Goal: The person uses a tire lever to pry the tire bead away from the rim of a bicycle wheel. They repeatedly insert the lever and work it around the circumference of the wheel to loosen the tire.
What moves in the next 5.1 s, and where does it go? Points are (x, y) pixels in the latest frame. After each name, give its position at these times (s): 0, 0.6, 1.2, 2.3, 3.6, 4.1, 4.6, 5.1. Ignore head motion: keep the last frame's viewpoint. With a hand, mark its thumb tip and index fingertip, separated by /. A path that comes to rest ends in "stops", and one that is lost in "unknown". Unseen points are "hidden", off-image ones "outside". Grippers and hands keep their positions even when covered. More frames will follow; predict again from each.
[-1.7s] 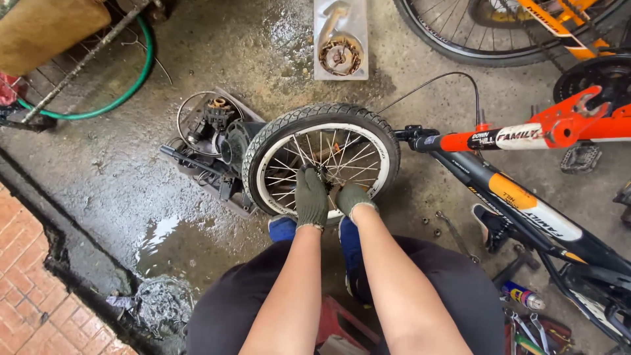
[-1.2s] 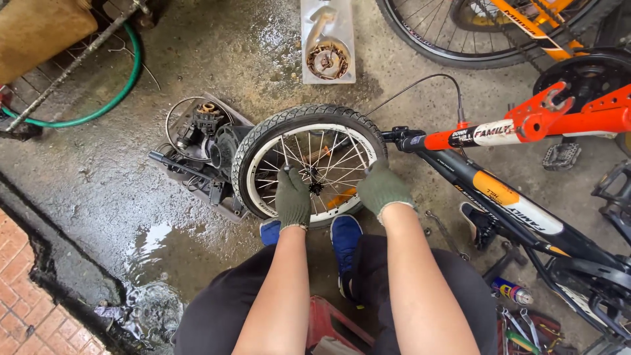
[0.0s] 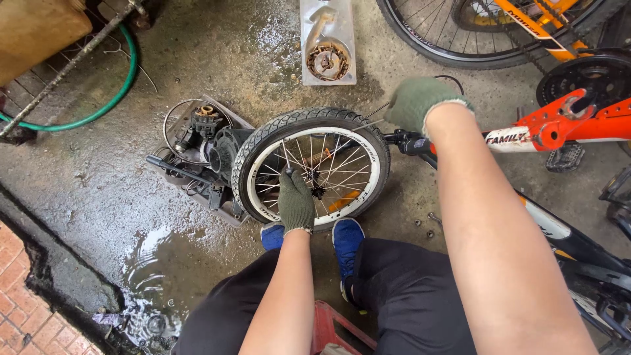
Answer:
metal tire lever with dark handle: (373, 123) (368, 118) (364, 113) (370, 118) (365, 115) (363, 129) (361, 148) (360, 155)
right hand: (396, 114)/(400, 113) (387, 124)/(392, 127) (377, 123)/(389, 120) (423, 122)/(406, 105) (402, 163)/(405, 155) (369, 153)/(375, 151) (364, 156)/(374, 161) (362, 163)/(368, 162)

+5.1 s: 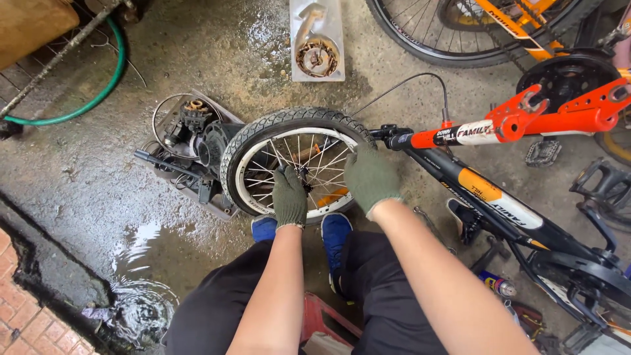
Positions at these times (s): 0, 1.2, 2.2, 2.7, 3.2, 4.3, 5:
metal tire lever with dark handle: (351, 149) (351, 125) (351, 146) (350, 148) (350, 146) (353, 148) (335, 161)
right hand: (353, 156)/(359, 155) (359, 142)/(365, 140) (356, 162)/(362, 163) (351, 161)/(361, 166) (349, 154)/(360, 160) (353, 156)/(359, 157) (327, 177)/(340, 175)

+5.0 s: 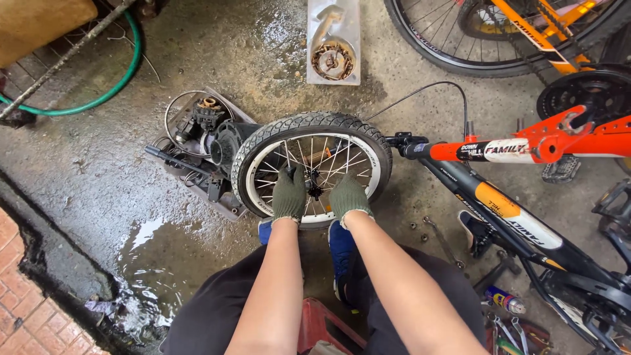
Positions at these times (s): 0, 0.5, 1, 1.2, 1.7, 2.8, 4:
metal tire lever with dark handle: (348, 165) (345, 170) (350, 174) (351, 177) (345, 180) (337, 171) (347, 170)
left hand: (301, 164)/(293, 176) (299, 173)/(289, 175) (303, 181)/(288, 172) (303, 183)/(289, 175) (307, 181)/(291, 171) (306, 179)/(294, 173) (328, 131)/(319, 98)
right hand: (339, 181)/(351, 179) (335, 183)/(351, 177) (344, 194)/(346, 194) (345, 193)/(356, 185) (345, 196)/(351, 188) (332, 188)/(343, 176) (344, 178)/(346, 173)

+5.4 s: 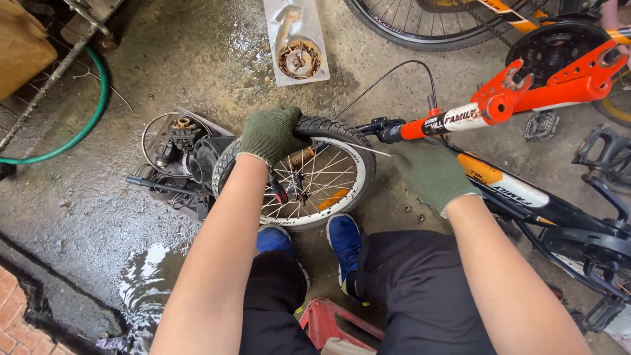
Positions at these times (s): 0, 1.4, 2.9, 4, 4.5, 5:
metal tire lever with dark handle: (385, 154) (396, 160) (401, 162) (358, 174) (355, 167) (350, 166)
left hand: (302, 138)/(294, 121) (306, 158)/(299, 132) (311, 155)/(299, 133) (310, 151)/(296, 129) stops
right hand: (393, 157)/(392, 150) (413, 161)/(409, 157) (407, 169)/(403, 160) (355, 192)/(359, 182) (353, 188)/(355, 201) (345, 185)/(345, 189)

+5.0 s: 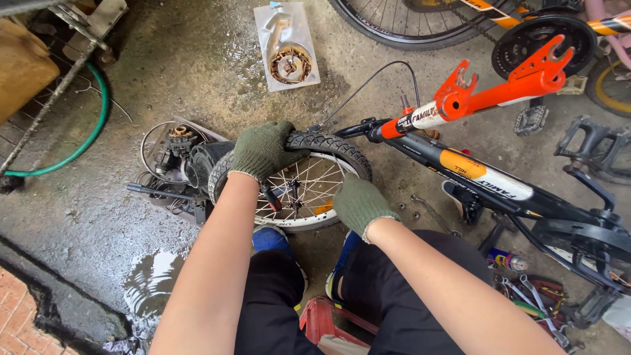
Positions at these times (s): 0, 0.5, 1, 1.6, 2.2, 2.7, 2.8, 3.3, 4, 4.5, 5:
metal tire lever with dark handle: (342, 171) (341, 171) (342, 172) (339, 160) (334, 158) (336, 160) (334, 161) (335, 156) (328, 174) (328, 182) (373, 183)
left hand: (305, 155)/(290, 135) (303, 156)/(291, 135) (302, 158)/(292, 136) (295, 151)/(280, 138) (281, 153)/(275, 127) (282, 156)/(279, 127) (283, 155)/(279, 127) (281, 157)/(278, 127) (288, 148)/(282, 127) (287, 144)/(281, 129) (309, 147)/(314, 123)
right hand: (338, 190)/(339, 193) (337, 194)/(346, 197) (344, 192)/(343, 195) (341, 177)/(344, 179) (339, 174)/(341, 177) (337, 178)/(341, 182) (336, 178)/(340, 183) (343, 182)/(348, 179) (321, 193)/(327, 185) (321, 195)/(328, 185) (370, 198)/(377, 191)

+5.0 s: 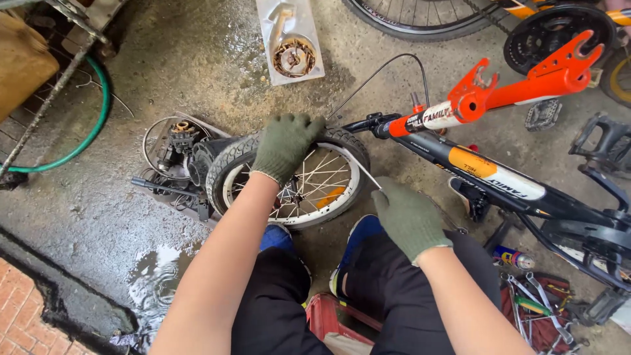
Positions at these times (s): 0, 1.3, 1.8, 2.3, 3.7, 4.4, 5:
metal tire lever with dark handle: (375, 182) (380, 156) (382, 167) (383, 165) (368, 170) (348, 180) (321, 189)
left hand: (310, 145)/(314, 120) (313, 147)/(316, 123) (316, 144)/(308, 129) (303, 149)/(296, 136) (293, 175)/(292, 150) (292, 159)/(287, 136) (295, 155)/(290, 135)
right hand: (372, 198)/(379, 190) (399, 162)/(395, 163) (407, 184)/(392, 178) (392, 171)/(391, 169) (399, 174)/(376, 173) (349, 192)/(352, 186) (308, 211)/(314, 200)

